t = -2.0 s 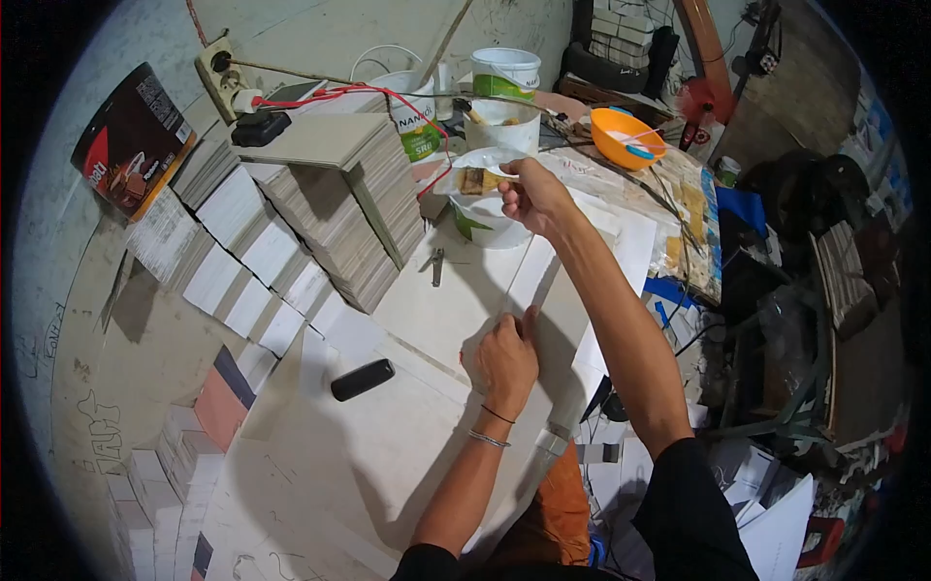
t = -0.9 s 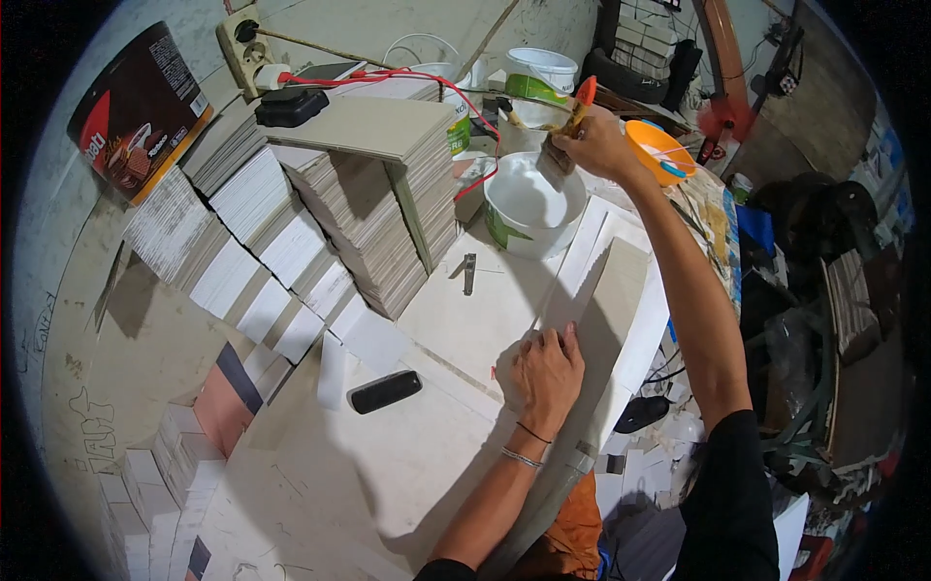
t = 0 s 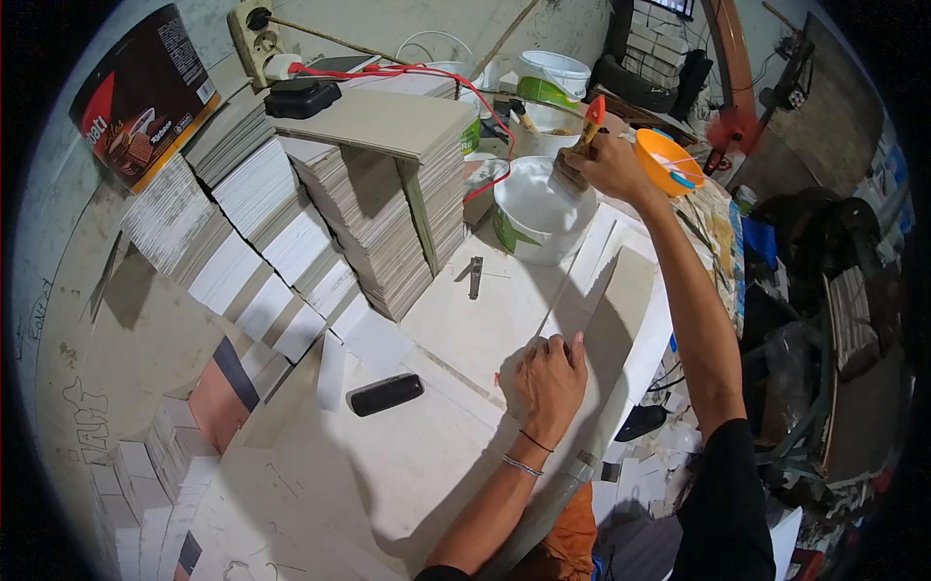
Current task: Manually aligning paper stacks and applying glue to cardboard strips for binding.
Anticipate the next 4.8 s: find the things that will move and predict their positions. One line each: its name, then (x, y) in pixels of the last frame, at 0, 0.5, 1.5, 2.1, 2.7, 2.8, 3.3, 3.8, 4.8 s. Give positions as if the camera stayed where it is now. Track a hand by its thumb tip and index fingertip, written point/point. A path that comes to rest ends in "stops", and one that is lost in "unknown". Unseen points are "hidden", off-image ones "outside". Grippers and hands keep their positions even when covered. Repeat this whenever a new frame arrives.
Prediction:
wide paintbrush with red-tipped wooden handle: (582, 148) (556, 195) (642, 330) (659, 295) (656, 304) (625, 337) (662, 240) (633, 314) (614, 319)
left hand: (578, 337)/(561, 357) (576, 336)/(559, 356) (533, 350)/(526, 331) (519, 368)/(517, 335) (520, 367)/(519, 335) (519, 371)/(514, 337) (517, 364)/(515, 337) (515, 362)/(513, 338) (518, 373)/(512, 337)
right hand: (567, 159)/(583, 162) (552, 214)/(561, 199) (629, 348)/(631, 333) (640, 309)/(644, 300) (638, 323)/(637, 309) (617, 350)/(615, 335) (652, 248)/(656, 247) (618, 330)/(618, 322) (624, 341)/(611, 332)

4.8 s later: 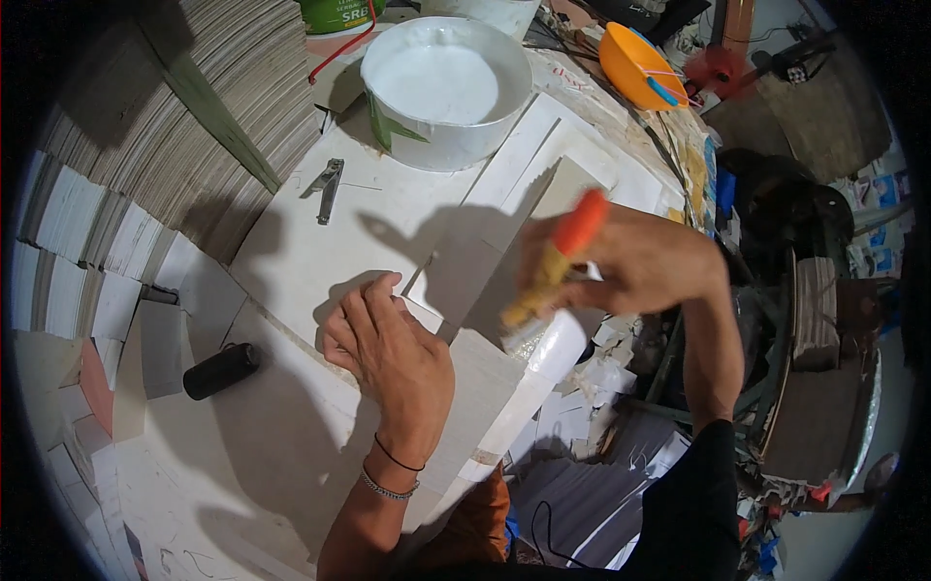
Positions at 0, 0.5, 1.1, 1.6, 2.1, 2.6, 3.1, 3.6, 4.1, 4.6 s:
wide paintbrush with red-tipped wooden handle: (547, 276) (533, 261) (602, 159) (607, 169) (638, 142) (642, 132) (666, 247) (645, 356) (598, 359) (650, 182)
right hand: (559, 316)/(538, 297) (542, 299)/(523, 274) (588, 193)/(583, 178) (591, 193)/(590, 184) (623, 149)/(614, 144) (626, 135)/(619, 135) (643, 233)/(661, 229) (619, 342)/(642, 332) (565, 356)/(587, 332) (638, 178)/(647, 180)

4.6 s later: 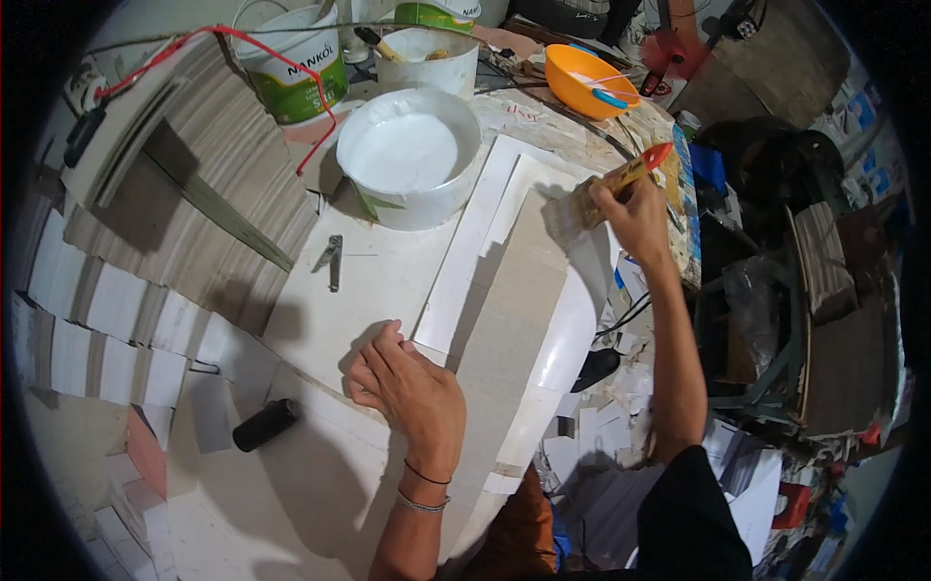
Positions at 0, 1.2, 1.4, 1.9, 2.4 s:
wide paintbrush with red-tipped wooden handle: (608, 189) (645, 206) (584, 259) (604, 276) (561, 237)
right hand: (594, 189)/(606, 188) (614, 203)/(625, 207) (575, 250)/(587, 249) (591, 275)/(598, 272) (541, 248)/(545, 235)

